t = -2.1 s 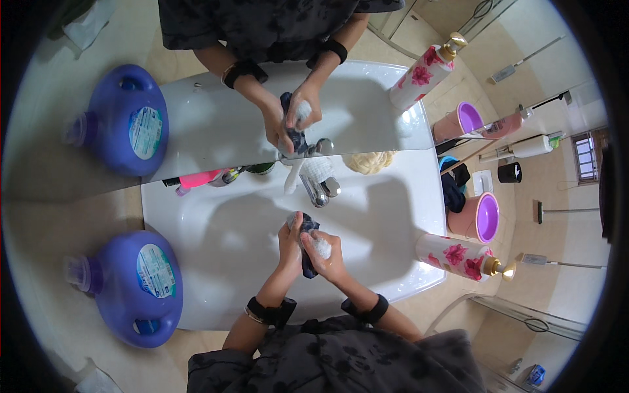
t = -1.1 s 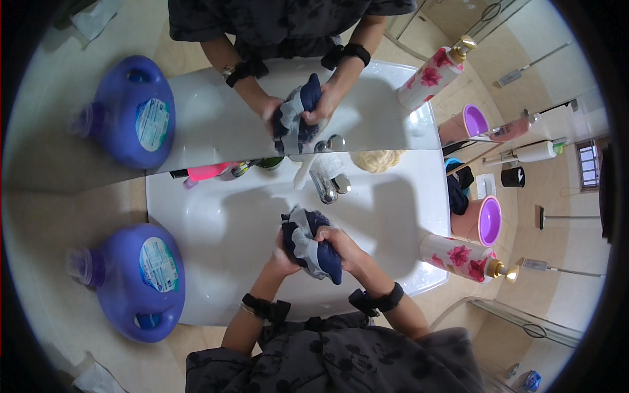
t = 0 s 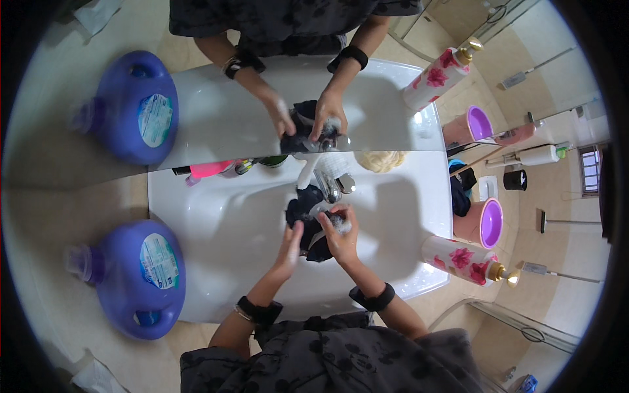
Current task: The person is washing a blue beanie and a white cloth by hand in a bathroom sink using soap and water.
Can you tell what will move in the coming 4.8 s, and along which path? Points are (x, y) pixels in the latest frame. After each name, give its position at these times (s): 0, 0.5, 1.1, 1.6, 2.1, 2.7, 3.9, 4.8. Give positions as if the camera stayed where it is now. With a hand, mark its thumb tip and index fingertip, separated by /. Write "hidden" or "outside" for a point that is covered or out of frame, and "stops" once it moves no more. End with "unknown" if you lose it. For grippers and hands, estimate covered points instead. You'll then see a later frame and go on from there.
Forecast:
dark blue beanie bunched with white cloth: (313, 224) (316, 243) (323, 245) (321, 248) (340, 237) (321, 231) (326, 221) (330, 211)
left hand: (299, 221)/(310, 218) (321, 226)/(327, 231) (310, 230)/(315, 228) (315, 217)/(323, 224) (344, 267)/(325, 217) (308, 225)/(305, 217) (310, 198)/(314, 203) (329, 200)/(320, 192)
right hand: (327, 212)/(328, 216) (326, 217)/(324, 220) (334, 208)/(340, 217) (320, 214)/(320, 228) (366, 204)/(360, 216) (329, 218)/(346, 214) (359, 188)/(344, 208) (363, 176)/(352, 202)

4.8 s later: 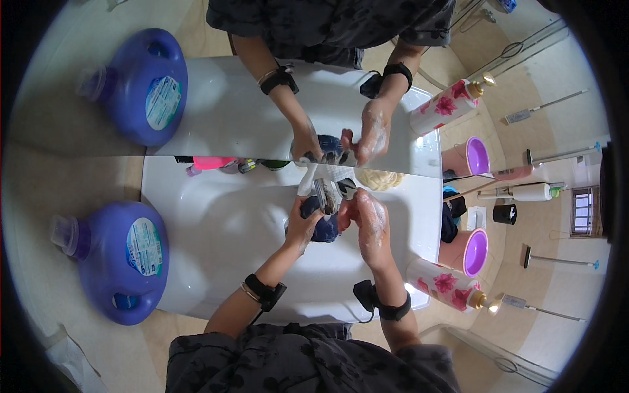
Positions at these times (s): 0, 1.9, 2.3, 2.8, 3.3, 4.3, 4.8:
left hand: (322, 210)/(314, 201) (316, 219)/(317, 213) (310, 216)/(314, 209) (307, 206)/(319, 202) (315, 219)/(319, 218) (316, 209)/(312, 200) (323, 213)/(317, 203)
right hand: (363, 192)/(348, 215) (334, 220)/(340, 211) (340, 212)/(334, 211) (317, 212)/(333, 205) (319, 215)/(324, 211) (318, 223)/(338, 198) (333, 212)/(340, 202)

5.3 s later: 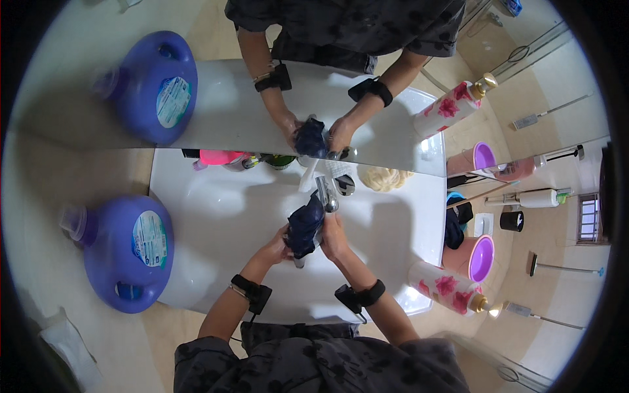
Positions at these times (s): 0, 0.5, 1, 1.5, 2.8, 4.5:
dark blue beanie bunched with white cloth: (305, 229) (317, 236) (320, 240) (326, 235) (321, 222) hidden
left hand: (294, 222)/(307, 227) (317, 238)/(326, 232) (331, 249)/(331, 232) (327, 240)/(330, 234) (327, 229)/(330, 221) unknown
right hand: (327, 207)/(317, 208) (328, 211)/(327, 203) (314, 221)/(318, 218) (347, 210)/(347, 207) (339, 186)/(343, 215) (358, 178)/(361, 204)

